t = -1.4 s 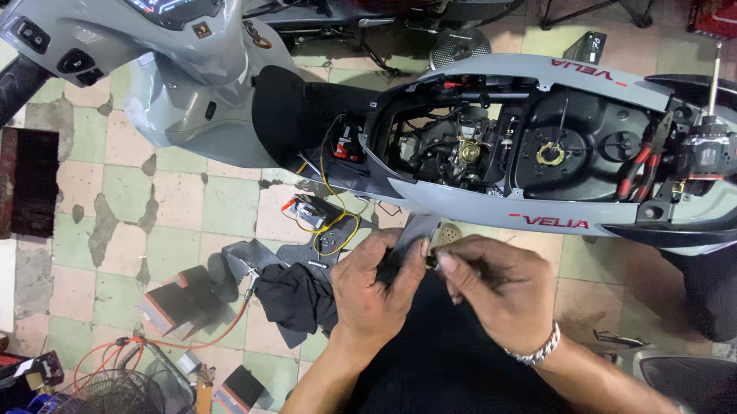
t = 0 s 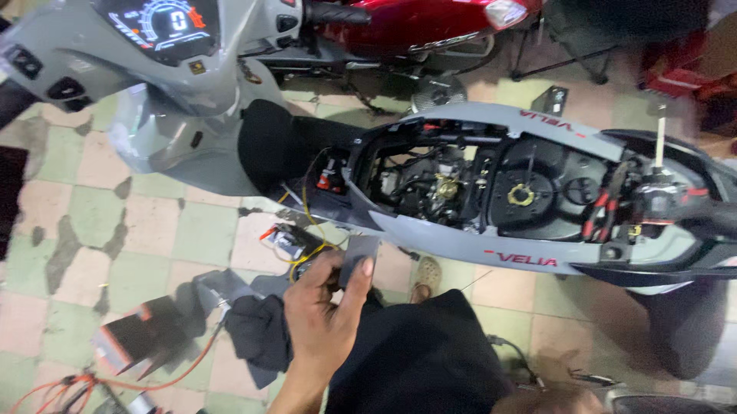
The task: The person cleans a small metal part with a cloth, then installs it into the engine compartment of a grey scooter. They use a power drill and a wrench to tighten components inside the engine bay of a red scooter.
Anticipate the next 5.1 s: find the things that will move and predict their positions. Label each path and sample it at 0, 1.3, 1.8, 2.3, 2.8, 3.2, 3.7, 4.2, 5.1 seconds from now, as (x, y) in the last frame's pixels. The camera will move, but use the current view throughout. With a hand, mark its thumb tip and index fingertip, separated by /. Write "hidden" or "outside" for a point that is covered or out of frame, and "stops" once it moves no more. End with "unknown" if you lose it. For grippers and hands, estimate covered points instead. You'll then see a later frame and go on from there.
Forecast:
grey abrasive cloth piece: (358, 256) (460, 242) (587, 226) (602, 229) (602, 229) (602, 229) (602, 229) (602, 229) hidden
spark plug: hidden (511, 325) (592, 274) (542, 233) (389, 207) (359, 212) hidden hidden hidden
spark plug socket wrench: hidden hidden hidden hidden (412, 203) (395, 195) hidden hidden hidden
left hand: (367, 267)/(364, 266) (474, 248)/(463, 245) (584, 220)/(580, 216) (541, 226)/(539, 225) (388, 196)/(391, 198) (358, 202)/(364, 208) (369, 219)/(376, 225) (507, 221)/(502, 225) (332, 309)/(336, 311)
right hand: (491, 393)/(470, 369) (522, 334)/(510, 321) (605, 261)/(584, 270) (551, 234)/(545, 230) (413, 211)/(418, 198) (389, 196)/(391, 194) (398, 230)/(396, 224) (507, 247)/(505, 241) (338, 286)/(338, 285)

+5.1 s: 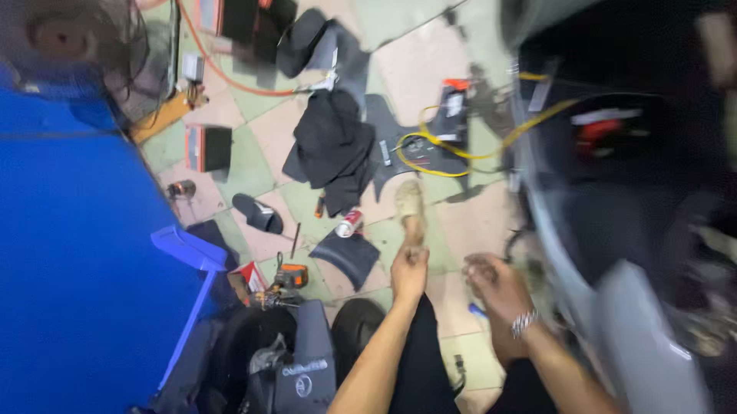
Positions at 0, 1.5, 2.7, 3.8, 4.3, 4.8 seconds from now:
spark plug: hidden (491, 288) outside outside (678, 274) hidden
spark plug socket wrench: hidden (526, 312) outside outside (669, 258) (715, 266)
left hand: (421, 247)/(418, 250) (503, 309)/(505, 298) outside outside (696, 260)/(683, 254) (636, 215)/(629, 208)
right hand: (471, 269)/(467, 260) (526, 306)/(512, 304) outside outside (664, 266)/(672, 256) (708, 259)/(695, 262)

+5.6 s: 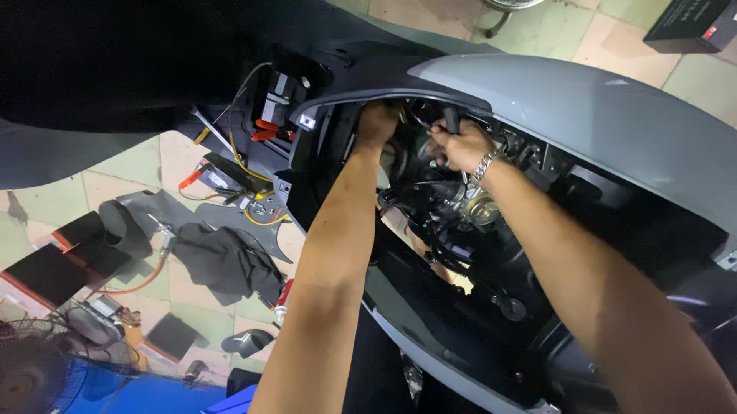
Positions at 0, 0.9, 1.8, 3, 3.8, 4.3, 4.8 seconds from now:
spark plug socket wrench: (449, 121) (444, 121) (433, 134) (456, 161) stops
right hand: (429, 130)/(428, 132) (427, 129)/(423, 133) (422, 141)/(424, 140) (435, 192)/(424, 163) stops

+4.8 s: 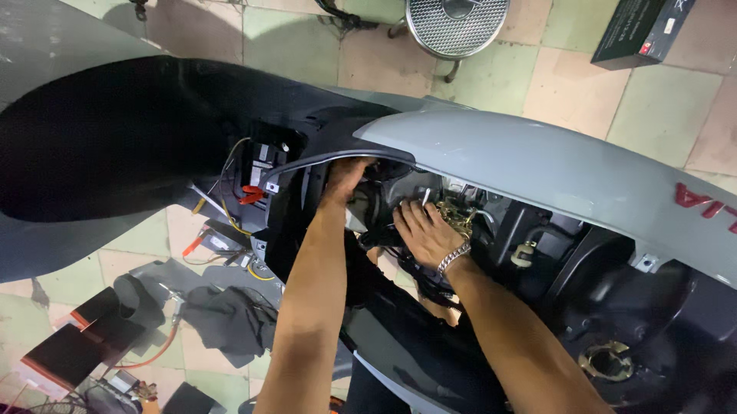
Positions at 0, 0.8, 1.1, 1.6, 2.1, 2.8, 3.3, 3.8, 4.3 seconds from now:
left hand: (375, 156)/(361, 138) (378, 146)/(367, 129) (370, 132)/(357, 126) (379, 136)/(362, 119) (377, 140)/(355, 124) (382, 150)/(355, 130) stops

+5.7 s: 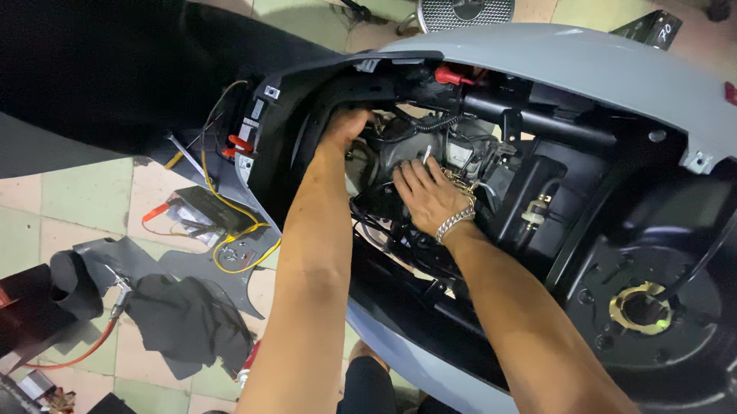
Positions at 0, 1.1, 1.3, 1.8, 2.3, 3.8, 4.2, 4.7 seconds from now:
spark plug socket wrench: (426, 156) (425, 156) (426, 156) (425, 156) (424, 157) (423, 139) (413, 133) (394, 125)
left hand: (384, 118)/(366, 98) (381, 115)/(366, 105) (386, 118)/(360, 94) (376, 109)/(359, 103) (387, 121)/(346, 97) (373, 117)/(366, 115) (383, 127)/(376, 116) (379, 127)/(376, 122)
right hand: (410, 197)/(399, 168) (411, 197)/(398, 167) (411, 202)/(398, 169) (410, 197)/(399, 168) (409, 198)/(398, 169) (404, 138)/(415, 137) (400, 126)/(408, 130) (388, 125)/(401, 125)

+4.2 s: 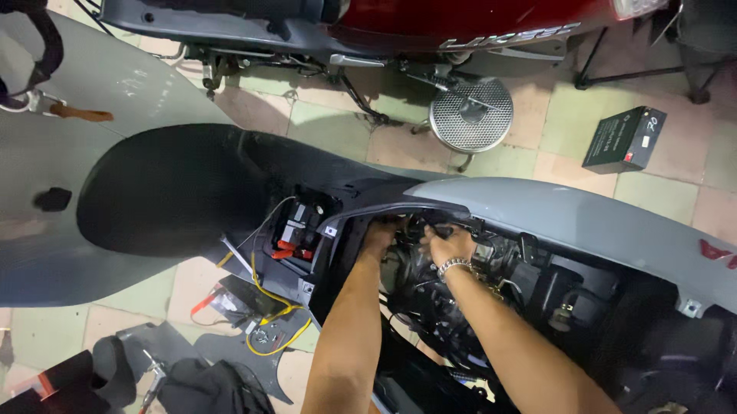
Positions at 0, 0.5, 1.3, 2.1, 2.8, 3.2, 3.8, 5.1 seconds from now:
spark plug socket wrench: (438, 230) (422, 227) hidden (435, 294) outside (257, 379) hidden hidden
left hand: (408, 218)/(401, 208) (404, 217)/(400, 211) (399, 222)/(401, 212) (399, 228)/(385, 226) outside (265, 377)/(256, 375) (284, 384)/(287, 381) (394, 250)/(382, 238)
right hand: (425, 225)/(432, 227) (416, 228)/(427, 225) (403, 250)/(407, 250) (432, 294)/(435, 291) outside outside outside (416, 268)/(410, 255)

